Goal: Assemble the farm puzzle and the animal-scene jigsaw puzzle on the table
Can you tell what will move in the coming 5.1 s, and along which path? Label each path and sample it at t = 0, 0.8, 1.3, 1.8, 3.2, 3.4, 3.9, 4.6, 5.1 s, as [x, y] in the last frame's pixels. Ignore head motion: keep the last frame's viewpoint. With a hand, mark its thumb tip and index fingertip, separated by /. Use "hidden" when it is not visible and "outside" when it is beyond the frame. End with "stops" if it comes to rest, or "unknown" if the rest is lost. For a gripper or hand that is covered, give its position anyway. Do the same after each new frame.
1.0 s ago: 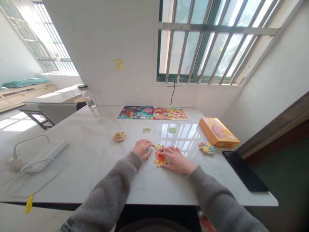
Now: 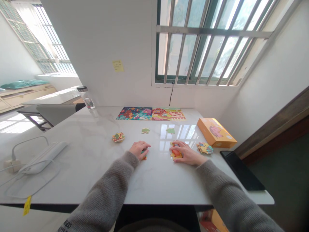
green, red and yellow puzzle piece: [117, 137] [118, 136] [118, 137] [117, 137] [156, 150] [156, 151] [155, 148] [172, 137] [171, 136]
left hand: [147, 150]/[150, 148] [115, 139]/[115, 136] [116, 141]/[117, 138] [116, 141]/[116, 136] [152, 155]/[154, 148] [151, 155]/[154, 149] [152, 154]/[153, 148] [150, 154]/[152, 147] [150, 153]/[152, 147]
right hand: [174, 161]/[170, 150] [177, 147]/[173, 139] [177, 146]/[176, 136] [178, 146]/[177, 136] [159, 144]/[156, 143] [158, 147]/[155, 144] [159, 153]/[154, 143] [173, 139]/[171, 136] [172, 138]/[170, 136]

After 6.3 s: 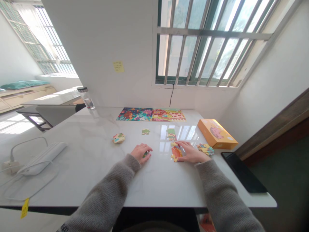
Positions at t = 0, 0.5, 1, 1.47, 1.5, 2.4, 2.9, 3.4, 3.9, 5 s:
joined orange and yellow puzzle pieces: [176, 153] [180, 152] [181, 150] [180, 146] [180, 146] [179, 147] [181, 149] [182, 149] [177, 149] [177, 149]
left hand: [149, 154]/[151, 152] [157, 150]/[159, 148] [169, 135]/[171, 132] [170, 136]/[172, 133] [170, 137]/[172, 133] [167, 135]/[170, 133] [167, 134]/[169, 135] [167, 135]/[170, 135] [165, 135]/[168, 133] [117, 142]/[117, 139]
right hand: [178, 160]/[174, 143] [177, 164]/[172, 144] [176, 164]/[172, 146] [175, 159]/[171, 143] [175, 159]/[171, 143] [178, 161]/[175, 146] [184, 160]/[179, 151] [183, 159]/[178, 153] [183, 154]/[179, 148] [182, 156]/[178, 150]

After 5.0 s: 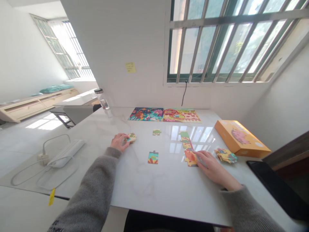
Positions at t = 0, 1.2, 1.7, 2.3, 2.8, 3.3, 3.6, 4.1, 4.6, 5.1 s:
cream puzzle piece with green tree: [131, 137] [169, 143] [171, 149] [172, 171] [172, 174] stops
left hand: [128, 142]/[129, 138] [164, 151]/[163, 146] [165, 154]/[167, 149] [159, 153]/[162, 148] [160, 157]/[163, 150] [161, 157]/[164, 149] [161, 156]/[165, 148] [164, 150]/[164, 145] [162, 147]/[162, 146] [160, 149]/[162, 149]
right hand: [197, 161]/[192, 154] [174, 142]/[170, 137] [173, 147]/[173, 145] [174, 163]/[171, 164] [172, 159]/[169, 155] [167, 159]/[164, 145] [168, 158]/[165, 147] [170, 147]/[170, 143] [171, 151]/[170, 150] [173, 168]/[167, 156]

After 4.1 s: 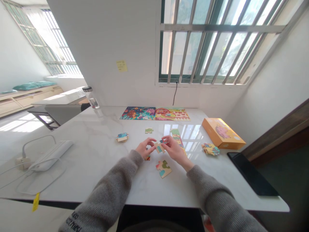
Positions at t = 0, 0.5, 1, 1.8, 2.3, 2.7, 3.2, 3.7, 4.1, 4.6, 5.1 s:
cream puzzle piece with green tree: [164, 169] [164, 169] [164, 169] [164, 170] [162, 154] [158, 148] [159, 148] [163, 144] [161, 136] [155, 129] [154, 129]
left hand: [156, 147]/[156, 142] [154, 144]/[154, 143] [152, 147]/[154, 146] [152, 146]/[154, 146] [156, 148]/[157, 147] [157, 144]/[155, 142] [157, 150]/[158, 141] [148, 141]/[150, 135] stops
right hand: [162, 144]/[162, 140] [162, 147]/[162, 147] [164, 163]/[159, 152] [164, 179]/[160, 166] [163, 150]/[163, 150] [162, 150]/[164, 148] [163, 153]/[160, 146] [166, 148]/[163, 143] [165, 142]/[162, 139] [157, 132]/[154, 131] [158, 133]/[154, 133]

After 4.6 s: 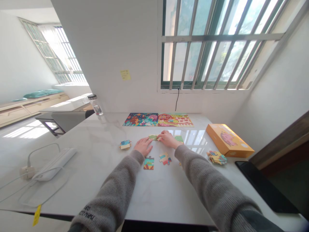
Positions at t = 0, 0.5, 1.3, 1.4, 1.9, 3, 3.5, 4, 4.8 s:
teal, cream and pink puzzle piece: [165, 159] [165, 159] [165, 159] [165, 159] [166, 160] [161, 138] stops
left hand: [151, 146]/[153, 140] [151, 146]/[153, 141] [151, 147]/[153, 141] [151, 147]/[153, 141] [151, 147]/[153, 141] [153, 148]/[153, 141] [153, 148]/[153, 141] [153, 148]/[154, 141] [143, 145]/[146, 143]
right hand: [160, 139]/[157, 138] [162, 140]/[157, 140] [165, 154]/[162, 154] [166, 157]/[162, 155] [169, 163]/[161, 156] [165, 140]/[160, 137] [162, 139]/[158, 139] [166, 159]/[161, 155] [168, 164]/[161, 157]

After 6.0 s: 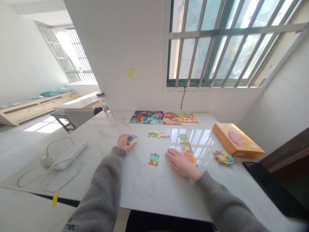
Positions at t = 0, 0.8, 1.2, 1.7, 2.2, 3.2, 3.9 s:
blue puzzle piece: [131, 139] [166, 142] [170, 146] [170, 150] [174, 152] [173, 153] [178, 139]
left hand: [133, 143]/[132, 139] [169, 147]/[169, 139] [169, 155]/[170, 147] [169, 156]/[169, 151] [169, 158]/[171, 150] [167, 157]/[169, 151] [152, 144]/[152, 138]

